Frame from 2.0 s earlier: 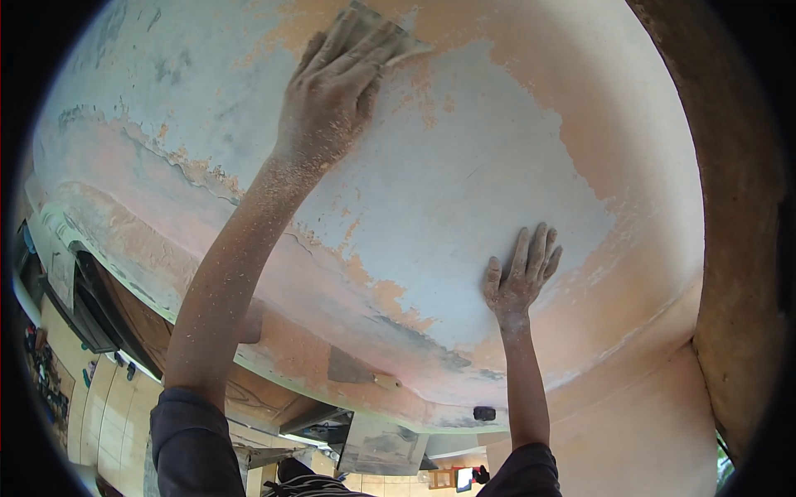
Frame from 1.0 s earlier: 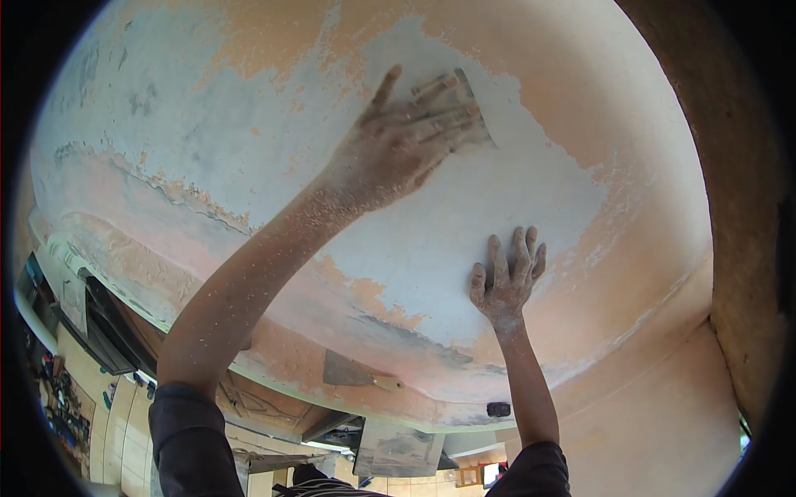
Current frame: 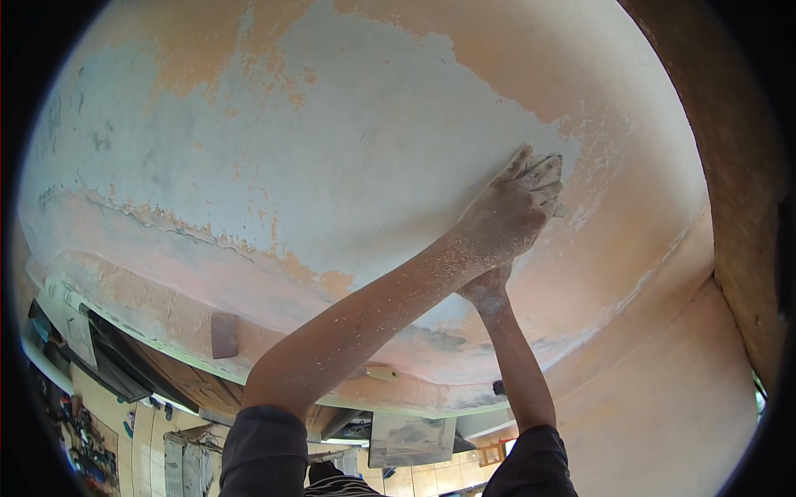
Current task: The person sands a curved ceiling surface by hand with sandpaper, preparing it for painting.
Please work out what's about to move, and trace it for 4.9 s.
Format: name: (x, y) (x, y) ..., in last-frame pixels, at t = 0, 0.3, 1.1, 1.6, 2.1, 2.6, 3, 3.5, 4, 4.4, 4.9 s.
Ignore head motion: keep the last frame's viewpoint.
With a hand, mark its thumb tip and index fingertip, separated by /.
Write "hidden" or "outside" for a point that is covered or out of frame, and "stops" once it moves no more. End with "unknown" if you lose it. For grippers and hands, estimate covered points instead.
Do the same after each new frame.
folded sandpaper with pale backing: (549, 181) (462, 270) (569, 165) (528, 207) (315, 132) (357, 173) (465, 136) (293, 229) (416, 97) (349, 179) (294, 203)
left hand: (535, 199)/(553, 183) (453, 281)/(450, 269) (241, 109)/(248, 60) (213, 64)/(221, 25) (209, 64)/(219, 25) (208, 70)/(218, 30) stops
right hand: (449, 255)/(465, 228) (487, 282)/(506, 240) (556, 165)/(570, 145) (417, 154)/(432, 124) (294, 174)/(291, 144) (310, 206)/(300, 181) (362, 164)/(371, 134) (297, 238)/(283, 218) (354, 180)/(341, 156) (324, 224)/(310, 209) (303, 215)/(290, 192)

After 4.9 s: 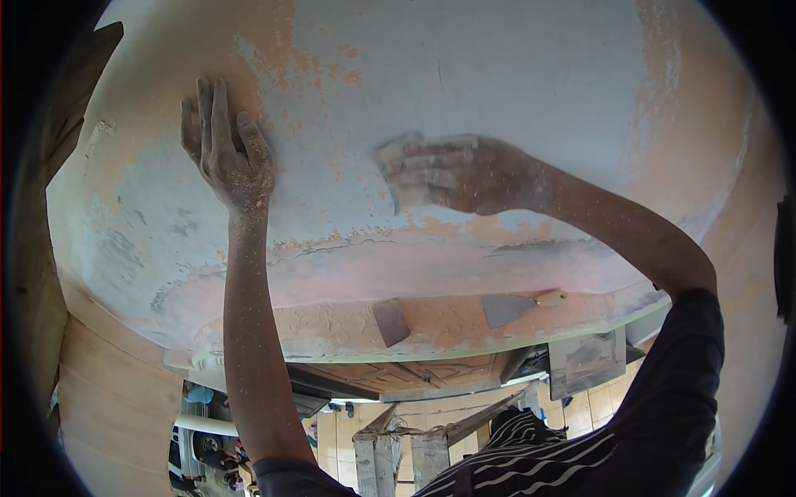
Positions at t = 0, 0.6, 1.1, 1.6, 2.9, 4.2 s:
folded sandpaper with pale backing: (405, 170) (351, 224) (273, 60) (394, 198) (544, 116) (641, 109)
left hand: (243, 111)/(221, 79) (232, 117)/(222, 81) (223, 120)/(220, 86) (224, 122)/(221, 85) (237, 112)/(221, 80) unknown
right hand: (421, 177)/(396, 162) (367, 209)/(342, 207) (333, 190)/(308, 188) (415, 219)/(394, 210) (558, 158)/(551, 144) (627, 162)/(631, 144)

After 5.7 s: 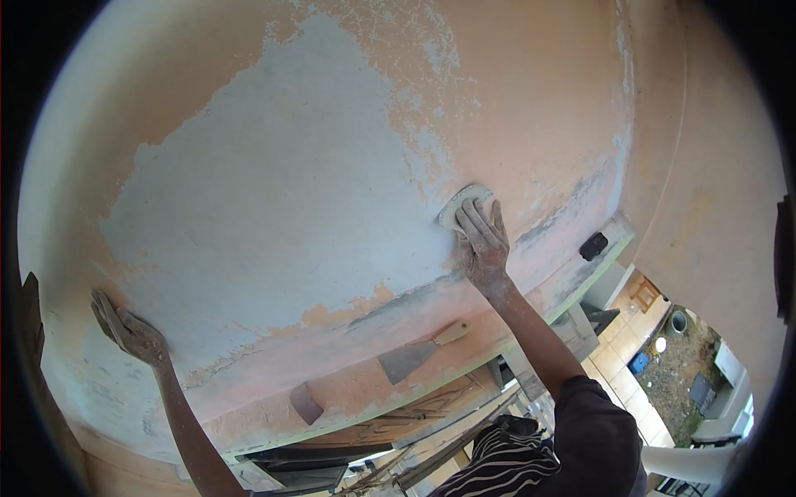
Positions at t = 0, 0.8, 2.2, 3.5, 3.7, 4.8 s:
folded sandpaper with pale backing: (466, 207) hidden (456, 217) (444, 104) (432, 94) (330, 30)
right hand: (452, 215)/(452, 194) outside (432, 213)/(431, 195) (427, 130)/(422, 110) outside (322, 72)/(310, 47)

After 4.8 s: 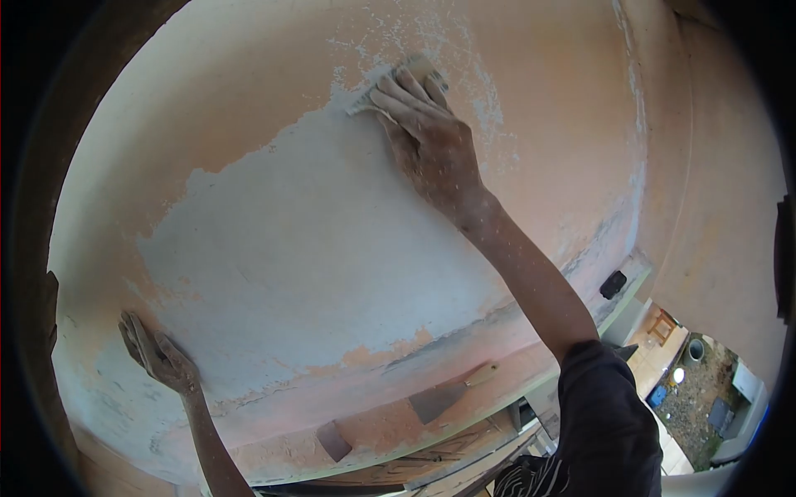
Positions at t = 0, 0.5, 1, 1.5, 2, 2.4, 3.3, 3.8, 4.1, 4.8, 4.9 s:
folded sandpaper with pale backing: (398, 84) (389, 191) (394, 270) (471, 347) (474, 103) (515, 92) (506, 95) stops
left hand: (158, 333)/(129, 314) (225, 326)/(181, 304) (281, 289)/(244, 258) (282, 287)/(245, 257) (257, 185)/(201, 155) (470, 295)/(489, 252) (492, 288)/(502, 241) unknown
right hand: (389, 125)/(380, 100) (376, 224)/(363, 199) (383, 286)/(368, 273) (473, 343)/(460, 332) (499, 73)/(486, 64) (546, 74)/(524, 77) (533, 74)/(510, 75) (523, 77)/(502, 76) (519, 77)/(502, 74) (514, 76)/(502, 73) (524, 76)/(508, 74)

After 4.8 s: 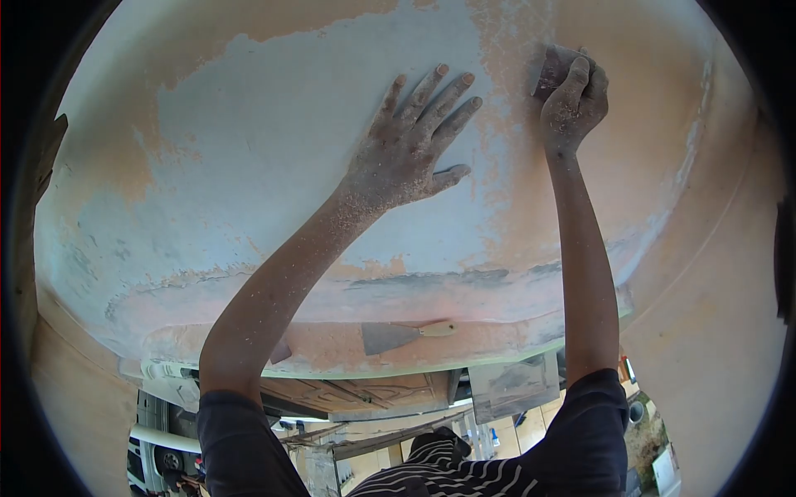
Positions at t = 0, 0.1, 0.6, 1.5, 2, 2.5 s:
folded sandpaper with pale backing: (556, 72) (561, 74) (589, 92) (432, 384) (354, 383) (329, 372)
left hand: (467, 160)/(476, 98) (490, 112)/(496, 46) (520, 228)/(546, 193) (379, 393)/(376, 372) (348, 393)/(349, 383) (329, 385)/(323, 363)
right hand: (581, 61)/(570, 54) (589, 65)/(575, 58) (616, 83)/(599, 67) (440, 377)/(432, 373) (369, 375)/(369, 365) (363, 391)/(382, 344)

